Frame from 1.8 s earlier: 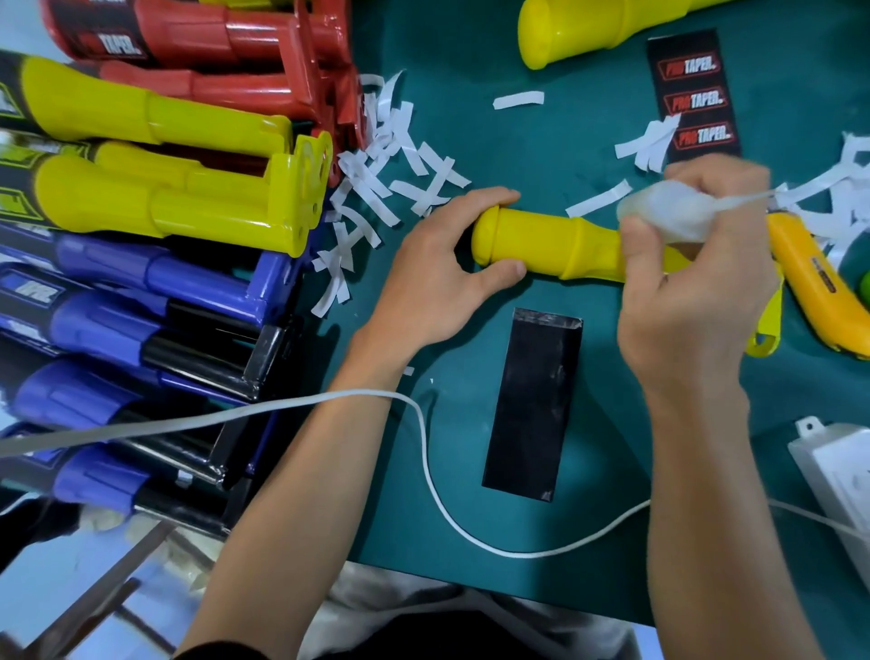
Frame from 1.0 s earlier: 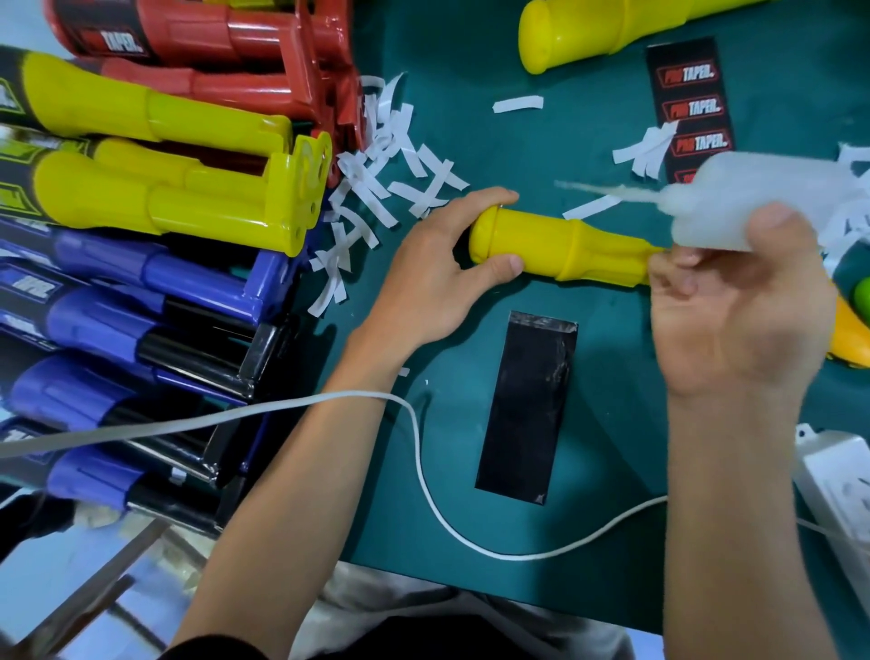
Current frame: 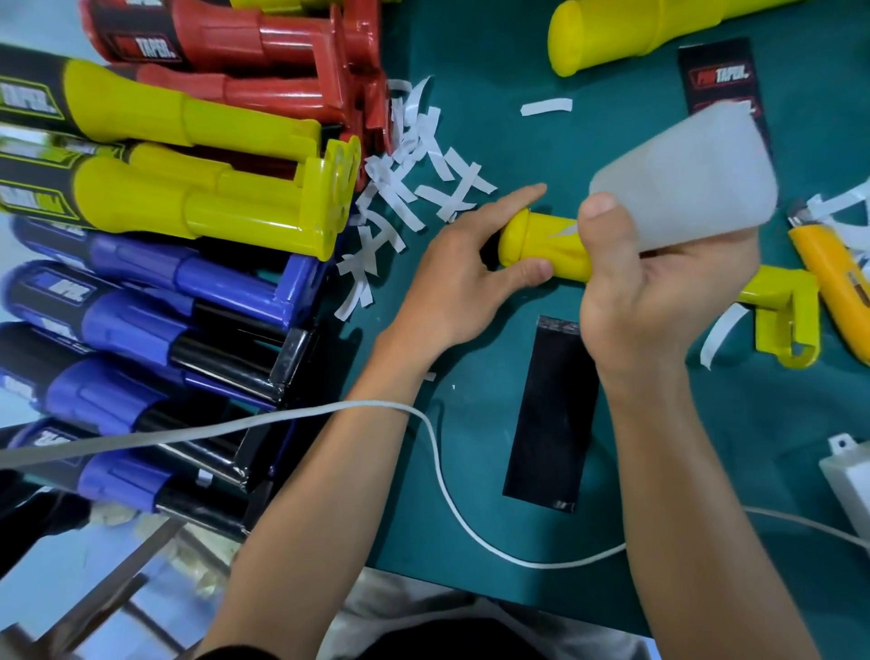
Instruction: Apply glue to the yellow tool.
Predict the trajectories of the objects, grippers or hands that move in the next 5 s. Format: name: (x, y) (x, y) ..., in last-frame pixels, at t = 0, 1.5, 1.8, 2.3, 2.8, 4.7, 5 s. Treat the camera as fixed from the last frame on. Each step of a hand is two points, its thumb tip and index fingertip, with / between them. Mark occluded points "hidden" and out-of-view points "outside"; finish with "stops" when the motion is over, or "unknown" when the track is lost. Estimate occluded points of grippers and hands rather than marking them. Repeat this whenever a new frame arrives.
yellow plastic tool with bracket end: (568, 249) (556, 247) (553, 247) (556, 246) (561, 245) (598, 252) (609, 253)
translucent glue bottle: (680, 184) (664, 206) (657, 207) (668, 208) (679, 203) hidden hidden
right hand: (606, 191)/(627, 180) (598, 209)/(618, 206) (592, 211)/(609, 217) (595, 212)/(618, 205) (603, 207)/(630, 198) unknown

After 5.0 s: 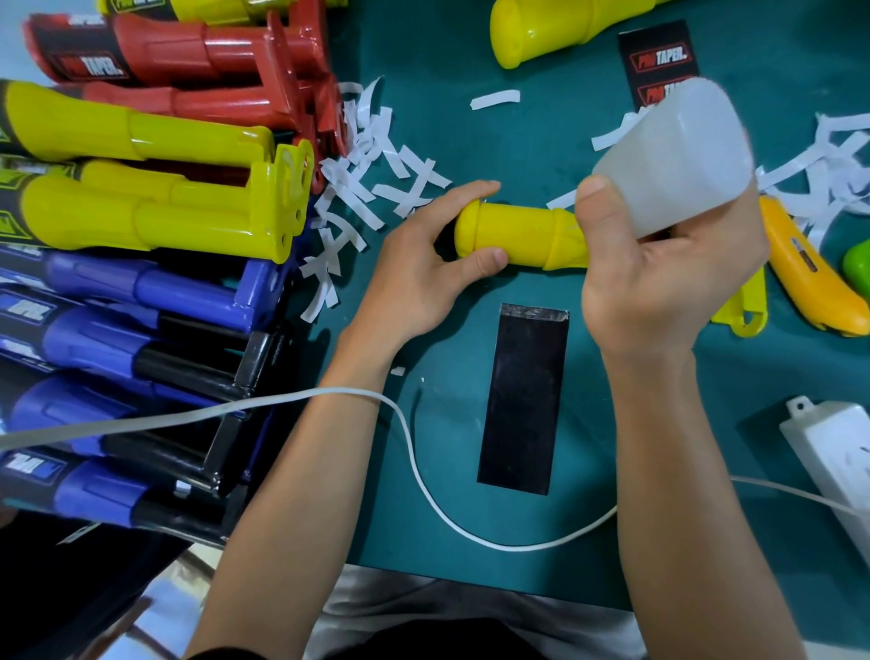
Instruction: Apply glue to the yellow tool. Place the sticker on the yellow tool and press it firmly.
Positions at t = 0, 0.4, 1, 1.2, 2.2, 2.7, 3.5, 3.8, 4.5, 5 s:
yellow plastic tool with bracket end: (564, 240) (571, 246) (565, 245) (566, 245) (584, 247) (608, 249) (609, 247) (609, 250) (567, 245) (612, 251)
translucent glue bottle: hidden (678, 160) (668, 163) (669, 164) (714, 146) (602, 94) (584, 146) stops
black sticker with yellow ProTaper logos: (523, 397) (523, 397) (523, 397) (523, 397) (523, 397) (523, 397) (516, 401) (518, 357) (581, 312) (529, 315)
left hand: (501, 256)/(489, 193) (501, 272)/(493, 211) (502, 270)/(496, 205) (502, 270)/(495, 204) (501, 273)/(493, 207) (503, 271)/(494, 198) (496, 267)/(489, 186) (496, 272)/(489, 192) (494, 270)/(478, 195) (500, 274)/(497, 292)

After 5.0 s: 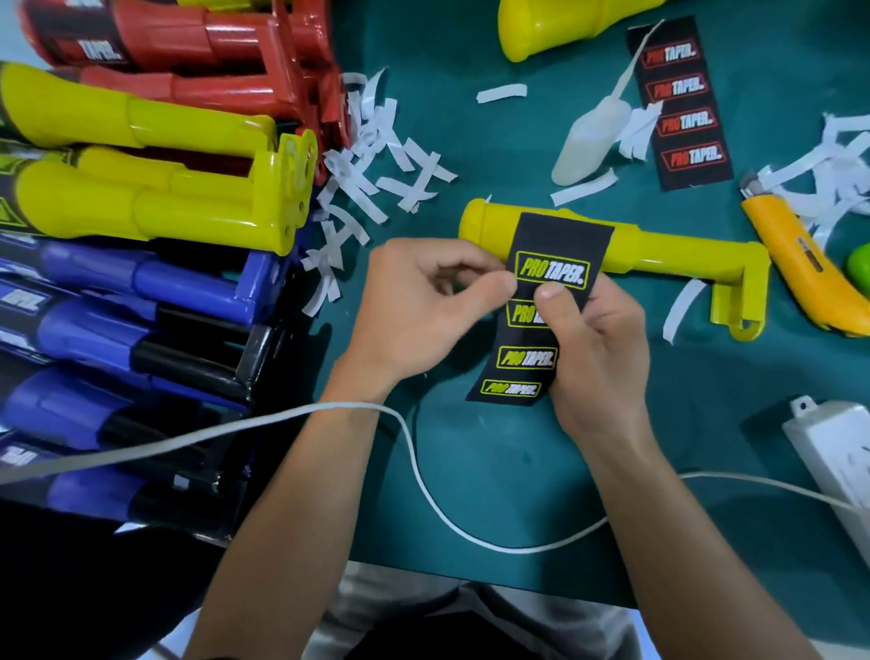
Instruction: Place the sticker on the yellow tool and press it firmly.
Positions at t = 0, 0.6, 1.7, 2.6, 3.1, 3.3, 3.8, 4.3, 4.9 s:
yellow plastic tool with bracket end: (623, 248) (623, 248) (623, 248) (617, 244) (612, 242) (607, 241) (580, 236) (559, 221) (581, 235)
black sticker with yellow ProTaper logos: (533, 310) (512, 326) (507, 320) (504, 321) stops
left hand: (506, 267)/(503, 285) (490, 259)/(487, 283) (479, 258)/(483, 280) (497, 218)/(486, 184) (495, 217)/(491, 188) (496, 216)/(490, 186) (495, 218)/(491, 184) (491, 216)/(492, 183) (488, 213)/(491, 184)
right hand: (543, 281)/(524, 269) (551, 273)/(546, 285) (548, 263)/(542, 290) (544, 263)/(536, 291) (596, 246)/(598, 277) (565, 217)/(589, 198) (558, 219)/(555, 198) (575, 224)/(560, 195) (561, 221)/(555, 198)

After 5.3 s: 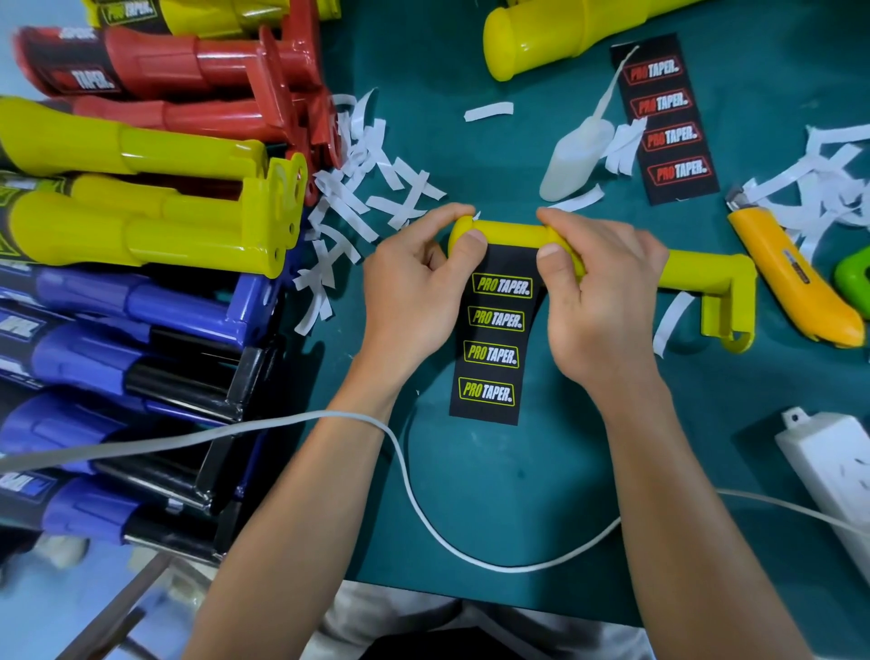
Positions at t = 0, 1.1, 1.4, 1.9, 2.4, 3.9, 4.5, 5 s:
yellow plastic tool with bracket end: (568, 253) (555, 241) (582, 259) (563, 243) (560, 241) (583, 257) (580, 256) (558, 257)
right hand: (557, 242)/(546, 216) (566, 243)/(548, 211) (606, 239)/(591, 214) (559, 260)/(553, 262) (566, 258)/(551, 262) (558, 233)/(563, 213) (550, 232)/(564, 206) (593, 221)/(575, 201)

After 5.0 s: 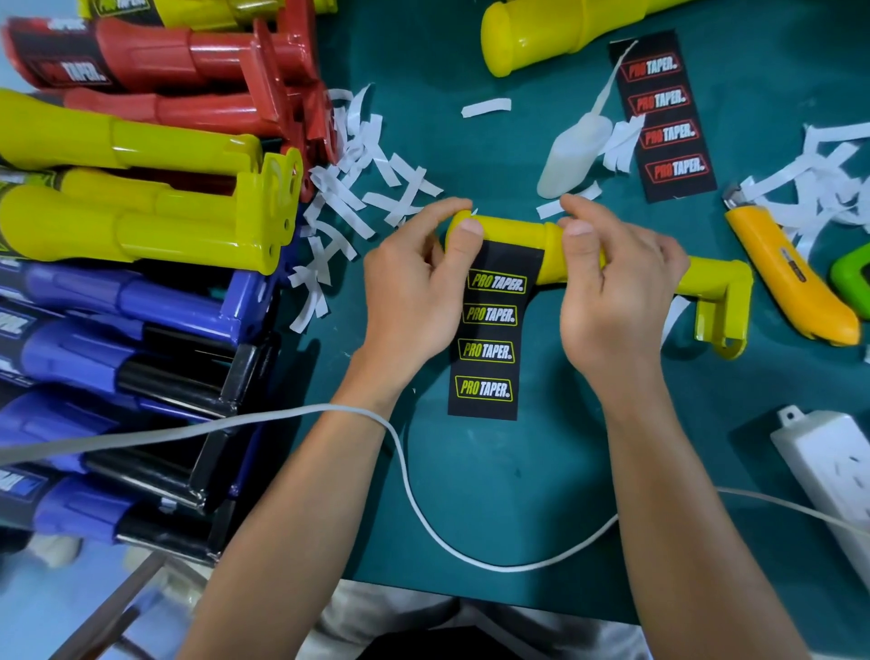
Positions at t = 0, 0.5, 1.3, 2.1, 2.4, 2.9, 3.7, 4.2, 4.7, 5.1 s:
yellow plastic tool with bracket end: (555, 253) (589, 254) (586, 259) (590, 253) (597, 253) (593, 251) (581, 269) (537, 301) (540, 308) (534, 322)
black sticker with yellow ProTaper logos: (489, 329) (489, 329) (487, 329) (487, 304) (491, 287) (489, 285) (499, 230) (482, 264) (484, 259) (476, 262)
left hand: (466, 219)/(472, 205) (470, 223)/(471, 204) (456, 218)/(463, 201) (484, 265)/(454, 190) (478, 265)/(449, 182) (473, 268)/(443, 180) (478, 232)/(454, 196) (476, 260)/(464, 241) (477, 259)/(442, 267) (475, 256)/(430, 267)
right hand: (589, 217)/(572, 197) (560, 221)/(562, 208) (588, 297)/(583, 237) (581, 277)/(579, 225) (582, 275)/(584, 221) (576, 277)/(579, 213) (566, 278)/(553, 223) (535, 273)/(543, 302) (548, 260)/(553, 311) (544, 265)/(542, 340)

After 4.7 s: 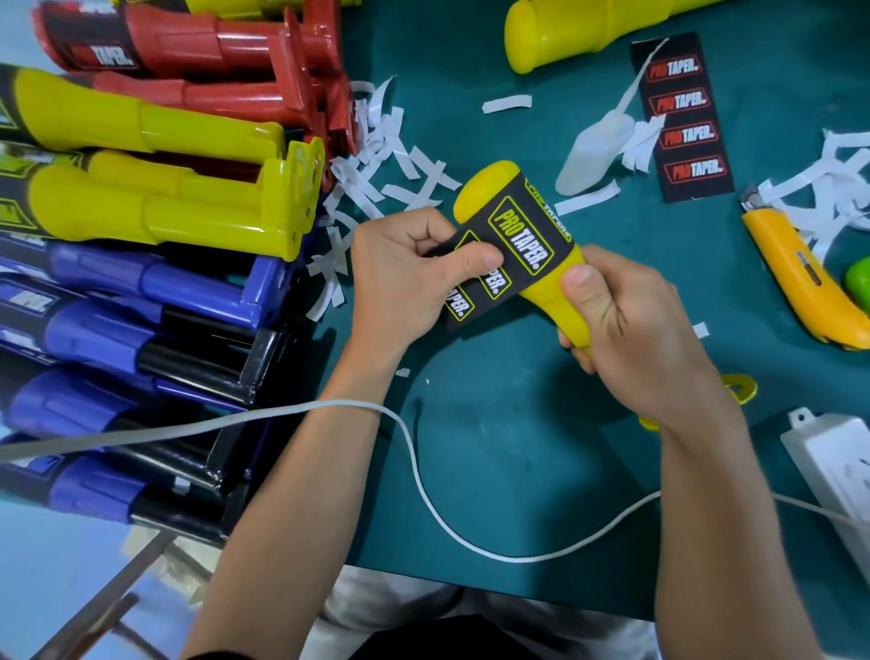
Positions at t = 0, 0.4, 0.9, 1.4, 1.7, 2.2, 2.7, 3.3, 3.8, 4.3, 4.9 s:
yellow plastic tool with bracket end: (560, 302) (554, 315) (559, 320) (555, 322) (546, 322) (535, 316) (576, 322) (586, 313) (637, 257) (536, 242) (505, 254)
black sticker with yellow ProTaper logos: (506, 252) (499, 254) (504, 244) (507, 236) (499, 237) (495, 245) (542, 278) (545, 273) (763, 177) (630, 206) (568, 243)
left hand: (498, 252)/(464, 258) (500, 247)/(452, 259) (497, 252)/(467, 243) (499, 243)/(510, 250) (493, 246)/(509, 264) (482, 241)/(507, 212) (524, 280)/(535, 253) (542, 285)/(554, 240) (556, 353)/(576, 262) (473, 273)/(491, 213) (539, 284)/(528, 213)
right hand: (571, 254)/(571, 306) (567, 259)/(560, 334) (577, 254)/(557, 341) (577, 256)/(534, 346) (578, 251)/(525, 347) (581, 260)/(547, 293) (518, 312)/(558, 230) (519, 305)/(573, 222) (775, 465)/(809, 388) (579, 285)/(639, 196) (531, 291)/(579, 225)

